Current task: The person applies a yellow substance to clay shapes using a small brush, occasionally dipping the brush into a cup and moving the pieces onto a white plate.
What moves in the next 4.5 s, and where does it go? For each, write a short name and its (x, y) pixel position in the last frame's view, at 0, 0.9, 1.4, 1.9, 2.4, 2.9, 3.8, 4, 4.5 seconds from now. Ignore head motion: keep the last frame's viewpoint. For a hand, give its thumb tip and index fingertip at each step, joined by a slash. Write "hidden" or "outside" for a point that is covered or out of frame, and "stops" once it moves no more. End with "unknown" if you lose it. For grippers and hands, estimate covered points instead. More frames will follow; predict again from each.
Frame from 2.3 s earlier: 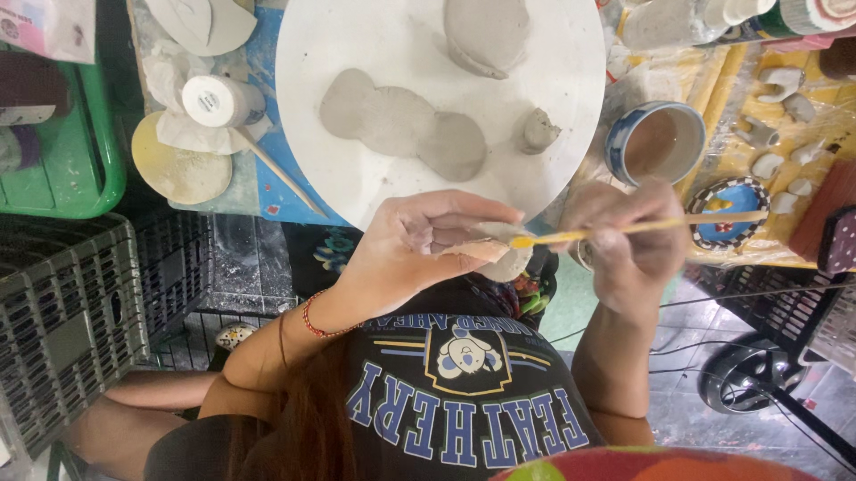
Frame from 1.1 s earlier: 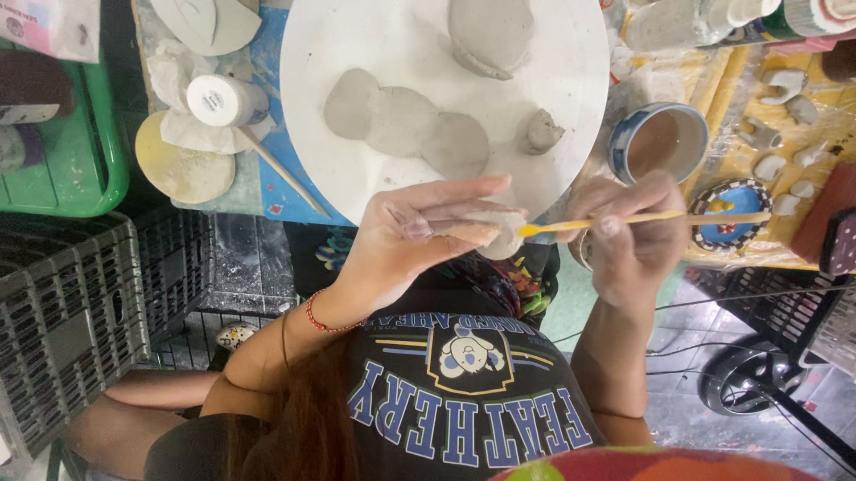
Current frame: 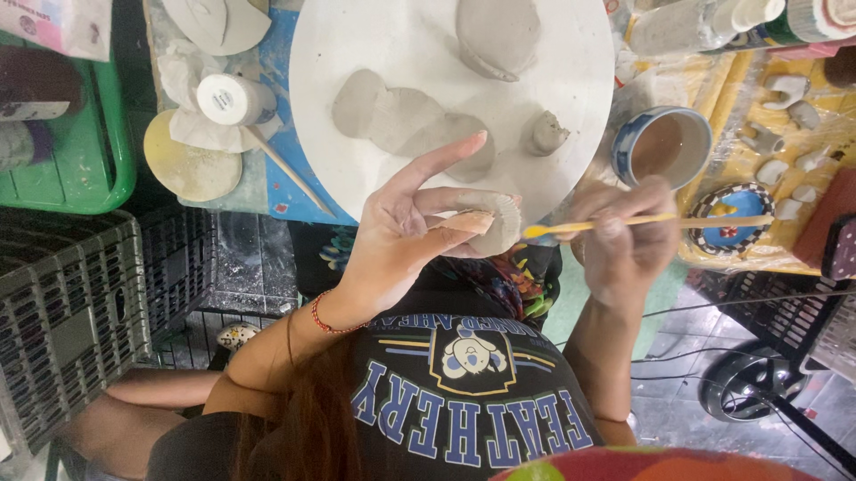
yellow clay scoring brush: (599, 223) (613, 226) (579, 89) (569, 99) (569, 99) (569, 99) (573, 99) (708, 194) (714, 190)
small scored clay disc: (490, 223) (494, 223) (499, 219) (521, 217) (523, 235) (528, 258) (455, 226) (465, 228) (467, 230)
left hand: (479, 229)/(480, 142) (471, 223)/(483, 174) (470, 233)/(468, 177) (507, 241)/(506, 184) (504, 252)/(512, 212) (517, 273)/(528, 250) (464, 241)/(469, 219) (467, 242)/(474, 220) (473, 244)/(478, 214)
right hand: (608, 212)/(614, 211) (608, 214)/(631, 216) (581, 102)/(590, 93) (527, 222)/(540, 217) (529, 236)/(545, 229) (539, 263)/(555, 260) (593, 132)/(609, 123) (696, 211)/(713, 202) (718, 230)/(734, 228)

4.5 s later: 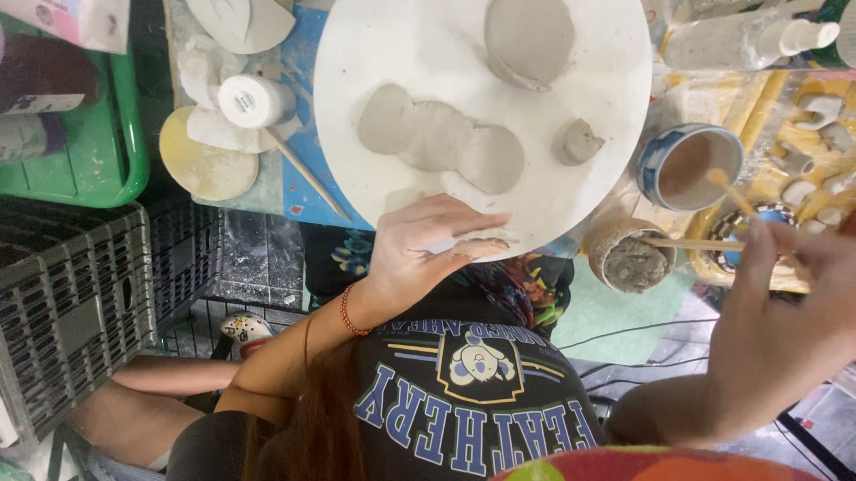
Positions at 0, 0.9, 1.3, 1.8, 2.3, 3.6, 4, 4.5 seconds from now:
yellow clay scoring brush: (749, 211) (610, 237) (571, 251) (577, 232) (589, 236) (573, 240) (574, 229) (580, 240)
small scored clay disc: (487, 239) (453, 256) (467, 288) (509, 288) (511, 284) (513, 285) (510, 283) (501, 274)
left hand: (492, 253)/(499, 223) (476, 274)/(478, 254) (474, 309)/(486, 294) (514, 309)/(518, 288) (514, 305)/(527, 285) (515, 302)/(528, 283) (510, 301)/(523, 283) (503, 292)/(515, 271)
right hand: (745, 249)/(762, 248) (614, 242)/(626, 231) (565, 247)/(583, 246) (566, 233)/(577, 233) (574, 234)/(583, 231) (560, 241)/(572, 234) (564, 242)/(572, 235) (567, 248)/(578, 239)

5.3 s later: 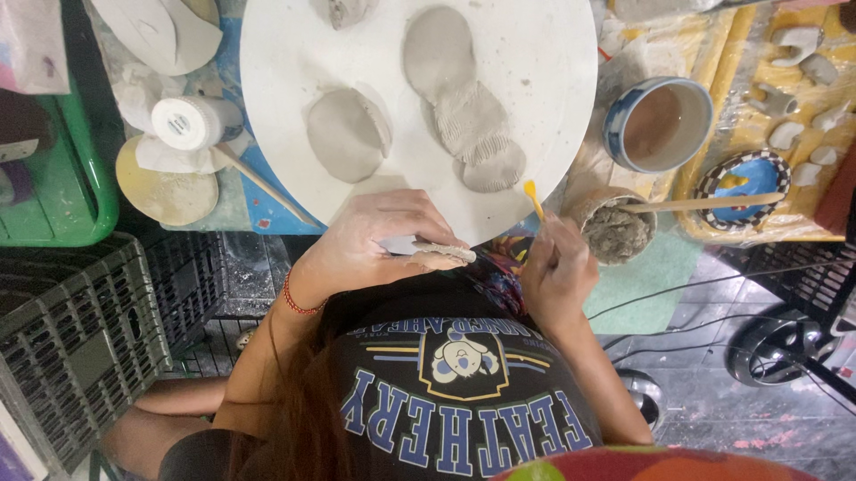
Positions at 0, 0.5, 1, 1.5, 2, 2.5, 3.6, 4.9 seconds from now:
yellow clay scoring brush: (543, 220) (546, 219) (526, 223) (528, 217) (542, 213) (563, 113) (529, 89) (529, 89)
small scored clay disc: (445, 253) (444, 252) (445, 251) (449, 249) (450, 247) (468, 227) (528, 247) (563, 238)
left hand: (447, 268)/(454, 245) (448, 268)/(454, 244) (448, 267)/(454, 245) (450, 267)/(454, 243) (455, 267)/(462, 244) (472, 247)/(481, 224) (532, 268)/(544, 246) (539, 259)/(559, 229)
right hand: (541, 229)/(550, 220) (543, 223)/(555, 219) (519, 228)/(528, 216) (532, 224)/(539, 219) (537, 226)/(550, 218) (566, 151)/(572, 132) (546, 262)/(562, 249) (570, 251)/(588, 240)

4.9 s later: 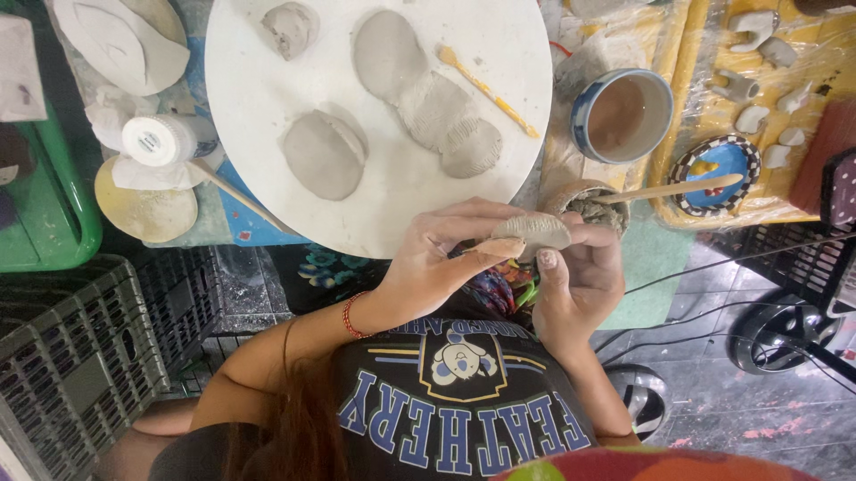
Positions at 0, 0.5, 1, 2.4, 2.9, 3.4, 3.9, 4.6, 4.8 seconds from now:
yellow clay scoring brush: (488, 92) (488, 92) (488, 92) (488, 92) (462, 133) (428, 207) (383, 213) (366, 206) (363, 208)
small scored clay disc: (532, 234) (647, 139) (618, 121) (489, 181) (447, 219) (389, 236) (376, 235) (367, 238) (367, 238)
round white turntable plate: (379, 91) (379, 91) (379, 91) (379, 91) (363, 93) (340, 105) (356, 99) stops
left hand: (511, 256)/(530, 225) (505, 298)/(513, 201) (501, 286)/(519, 224) (474, 288)/(423, 280) (445, 261)/(393, 264) (412, 243)/(348, 221) (410, 240)/(351, 192) (408, 264)/(346, 191) (407, 262)/(348, 192)
right hand: (545, 247)/(561, 235) (653, 169)/(670, 154) (641, 135)/(643, 120) (485, 217)/(488, 196) (480, 158)/(511, 148) (475, 206)/(471, 193) (438, 212)/(427, 198) (424, 205)/(412, 190) (419, 208)/(413, 191)

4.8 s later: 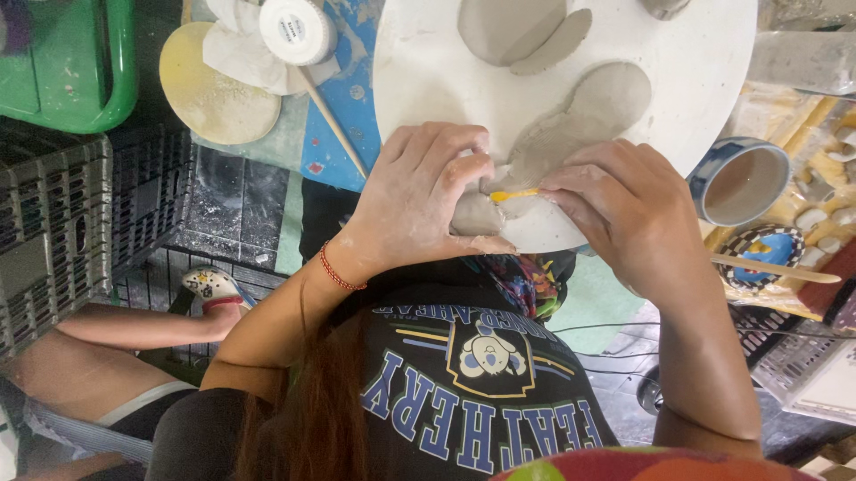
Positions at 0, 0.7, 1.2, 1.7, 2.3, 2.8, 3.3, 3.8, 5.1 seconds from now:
yellow clay scoring brush: (538, 191) (536, 183) (540, 184) (543, 200) (543, 199) (549, 203) (551, 207) (562, 208) (534, 178)
left hand: (513, 252)/(491, 163) (509, 243)/(484, 167) (510, 247)/(482, 169) (508, 256)/(480, 173) (508, 255)/(480, 173) (500, 263)/(481, 174) (513, 259)/(479, 167) (499, 264)/(475, 182) (498, 266)/(467, 183)
right hand: (548, 201)/(556, 182) (553, 192)/(558, 176) (554, 192)/(564, 177) (555, 206)/(565, 189) (555, 208)/(561, 189) (563, 209)/(565, 195) (567, 216)/(570, 202) (574, 217)/(581, 205) (547, 188)/(561, 178)

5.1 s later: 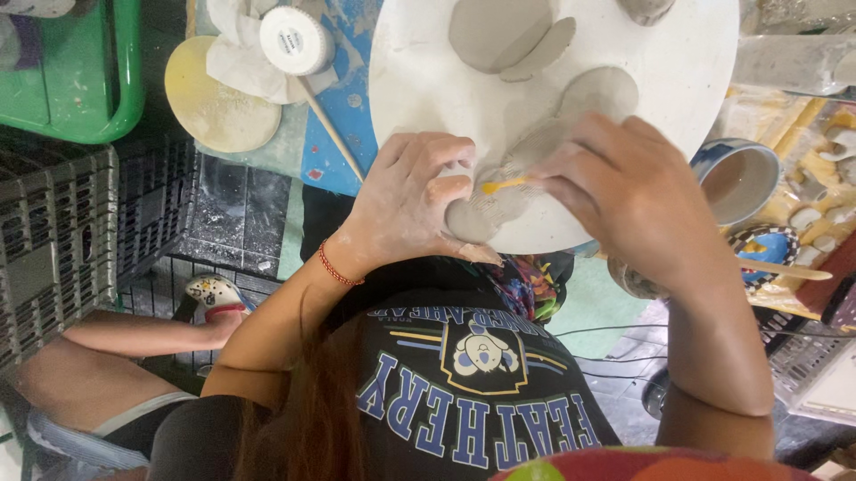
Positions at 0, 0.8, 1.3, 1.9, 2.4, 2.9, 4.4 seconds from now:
yellow clay scoring brush: (526, 180) (558, 201) (567, 196) (703, 135) (691, 72) (699, 58) (699, 58)
small scored clay disc: (471, 219) (473, 220) (483, 222) (678, 199) stops
small plain clay disc: (542, 52) (542, 52) (542, 52) (542, 52) (542, 52) (513, 115) (391, 25)
left hand: (494, 268)/(462, 187) (493, 270)/(463, 189) (497, 272)/(466, 192) (526, 269)/(533, 230) (492, 198)/(490, 151) (510, 138)/(521, 99) (412, 54)/(401, 5)
right hand: (539, 191)/(552, 181) (571, 209)/(585, 189) (572, 203)/(594, 183) (696, 169)/(705, 144) (670, 159)/(697, 141) (579, 212)/(600, 197) (567, 203)/(594, 171)

